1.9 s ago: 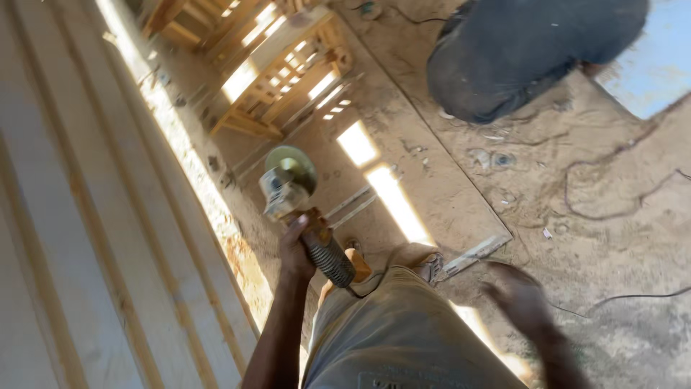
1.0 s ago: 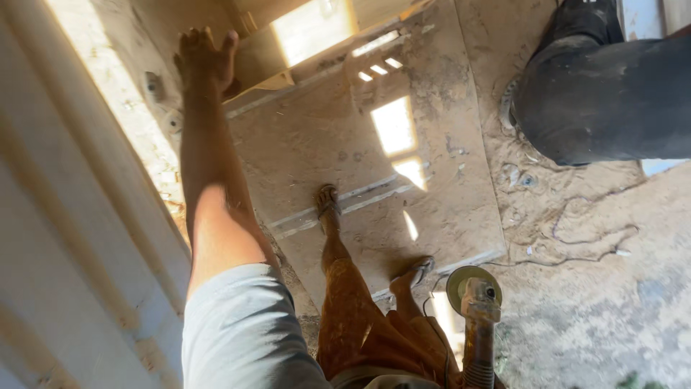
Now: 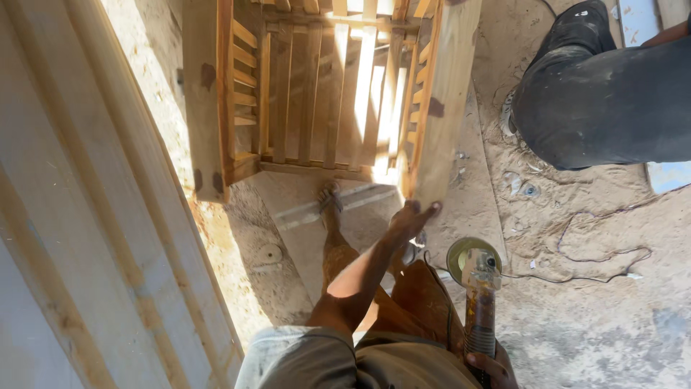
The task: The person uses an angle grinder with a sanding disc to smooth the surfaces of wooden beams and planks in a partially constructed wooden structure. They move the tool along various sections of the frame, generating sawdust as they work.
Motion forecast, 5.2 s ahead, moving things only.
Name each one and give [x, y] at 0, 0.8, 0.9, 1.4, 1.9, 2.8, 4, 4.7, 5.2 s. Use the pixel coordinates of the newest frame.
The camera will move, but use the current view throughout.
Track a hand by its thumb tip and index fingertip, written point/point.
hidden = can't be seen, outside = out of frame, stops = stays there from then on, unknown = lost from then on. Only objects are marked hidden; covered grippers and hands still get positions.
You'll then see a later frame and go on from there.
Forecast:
angle grinder: [480, 297] [527, 324] [518, 339] [529, 365] outside outside [310, 198] [305, 183] [344, 150]
slatted wooden armchair: [329, 92] [355, 168] [359, 182] [354, 218] [350, 173] stops
left hand: [439, 203]/[417, 204] [250, 178]/[231, 187] [250, 184]/[244, 196] [331, 291]/[326, 293] outside/[514, 383] outside/[443, 367] [317, 187]/[319, 187] [308, 173]/[310, 175] [351, 142]/[353, 143]
right hand: [472, 352]/[465, 334] [530, 378]/[525, 359] outside/[514, 375] outside outside outside [314, 211]/[317, 212] [311, 192]/[315, 194] [358, 165]/[361, 168]

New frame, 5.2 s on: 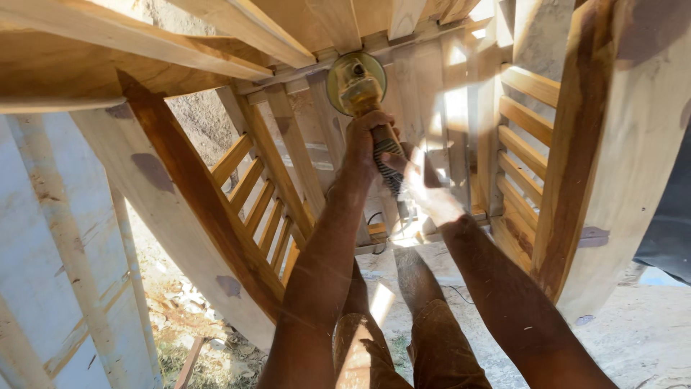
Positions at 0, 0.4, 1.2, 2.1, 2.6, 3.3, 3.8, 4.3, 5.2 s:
angle grinder: [370, 117] [442, 101] [413, 117] [393, 149] [388, 229] [447, 354] outside outside outside
left hand: [389, 111]/[390, 112] [469, 94]/[467, 97] [442, 114]/[441, 112] [412, 163]/[408, 154] [410, 261]/[409, 248] outside outside outside outside
right hand: [383, 157]/[382, 155] [449, 145]/[438, 149] [434, 159]/[426, 152] [396, 205]/[395, 182] [380, 288]/[396, 258] outside/[443, 382] outside outside outside

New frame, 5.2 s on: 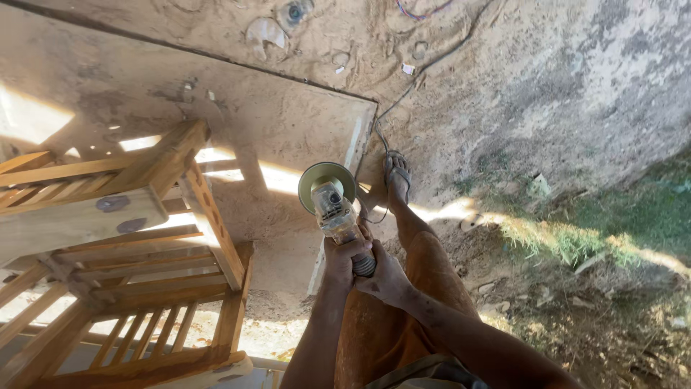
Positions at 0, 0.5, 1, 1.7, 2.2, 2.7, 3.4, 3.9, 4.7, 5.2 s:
angle grinder: [339, 219] [297, 190] [302, 181] [320, 129] [326, 99] [310, 96] [300, 92] [305, 94] [304, 87] [300, 85]
worn disc with blue center: [294, 12] [294, 12] [284, 52] [270, 106] stops
left hand: [366, 246]/[361, 232] [315, 195]/[311, 191] [322, 179]/[317, 175] [338, 121]/[332, 125] [293, 136]/[293, 133] [270, 110]/[262, 113] [271, 109]/[266, 115] [271, 110]/[268, 117] [278, 111]/[275, 118] [271, 111]/[269, 117]
right hand: [356, 279]/[364, 242] [329, 94]/[332, 84] unknown

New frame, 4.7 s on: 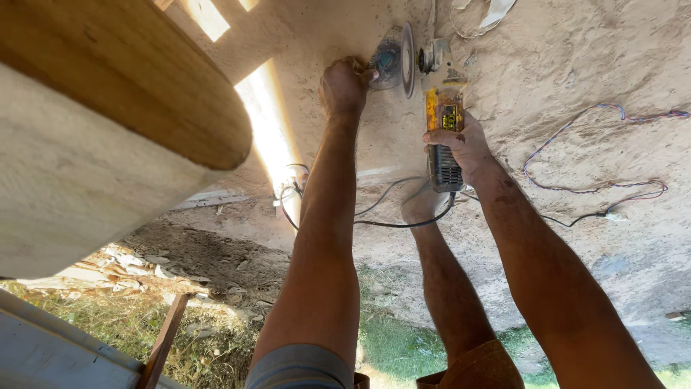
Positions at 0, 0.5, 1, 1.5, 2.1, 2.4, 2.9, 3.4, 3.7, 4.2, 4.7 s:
angle grinder: [443, 110] [446, 106] [439, 104] [438, 98] [432, 94] [447, 126] [356, 237] [68, 186] [12, 168] [48, 172] [89, 162]
left hand: [381, 70]/[365, 68] [383, 65]/[369, 62] [379, 67]/[363, 66] [378, 63]/[360, 63] [374, 63]/[347, 62] [372, 132]/[359, 156] [402, 284]/[389, 249] [72, 209]/[80, 199] [11, 192]/[22, 179] [49, 194]/[64, 181] [94, 190]/[87, 168]
right hand: [424, 135]/[433, 115] [426, 131]/[433, 115] [418, 129]/[427, 111] [416, 126]/[424, 107] [409, 120]/[419, 104] [419, 152]/[432, 128] [378, 301]/[394, 261] [162, 250]/[158, 217] [108, 236]/[89, 189] [124, 242]/[120, 191] [140, 225]/[132, 192]

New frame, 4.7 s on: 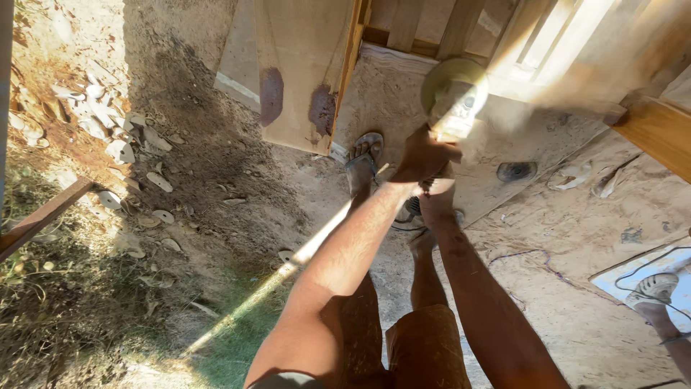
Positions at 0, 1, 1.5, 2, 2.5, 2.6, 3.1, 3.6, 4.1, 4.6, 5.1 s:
angle grinder: [448, 124] [429, 120] [561, 135] [544, 150] [554, 145] [545, 149] [460, 124] [524, 162] [478, 107] outside outside
left hand: [456, 147]/[449, 128] [467, 132]/[467, 131] [567, 171]/[551, 153] [548, 186]/[537, 167] [565, 183]/[552, 161] [553, 185]/[541, 164] [471, 164]/[468, 151] [521, 194]/[512, 181] [488, 134]/[482, 129] outside outside
right hand: [410, 168]/[423, 147] [433, 170]/[433, 154] [504, 178]/[528, 159] [492, 194]/[520, 175] [501, 189]/[535, 170] [497, 193]/[517, 173] [424, 183]/[449, 164] [470, 198]/[495, 181] [453, 169]/[471, 143] outside outside

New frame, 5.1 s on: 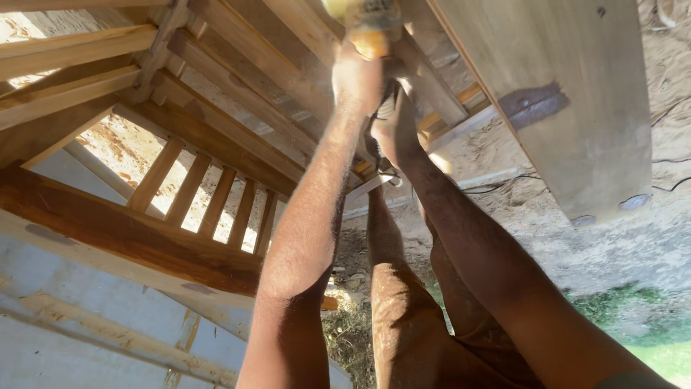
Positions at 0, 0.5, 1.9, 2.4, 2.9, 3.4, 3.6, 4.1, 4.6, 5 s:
angle grinder: [373, 38] [442, 114] [292, 160] [325, 186] [308, 153] [212, 102] [207, 101] [221, 89] [227, 105] [285, 141]
left hand: [403, 63]/[395, 42] [450, 156]/[436, 125] [305, 158]/[304, 153] [338, 185]/[335, 180] [330, 155]/[322, 150] [215, 88]/[214, 91] [207, 83]/[208, 88] [226, 77]/[224, 78] [236, 89]/[237, 99] [297, 127]/[295, 135]
right hand: [368, 95]/[376, 66] [402, 172]/[413, 147] [348, 189]/[328, 151] [380, 209]/[354, 173] [348, 188]/[349, 172] [244, 120]/[250, 111] [236, 115]/[244, 109] [253, 110]/[263, 105] [260, 117]/[269, 107] [325, 148]/[331, 133]

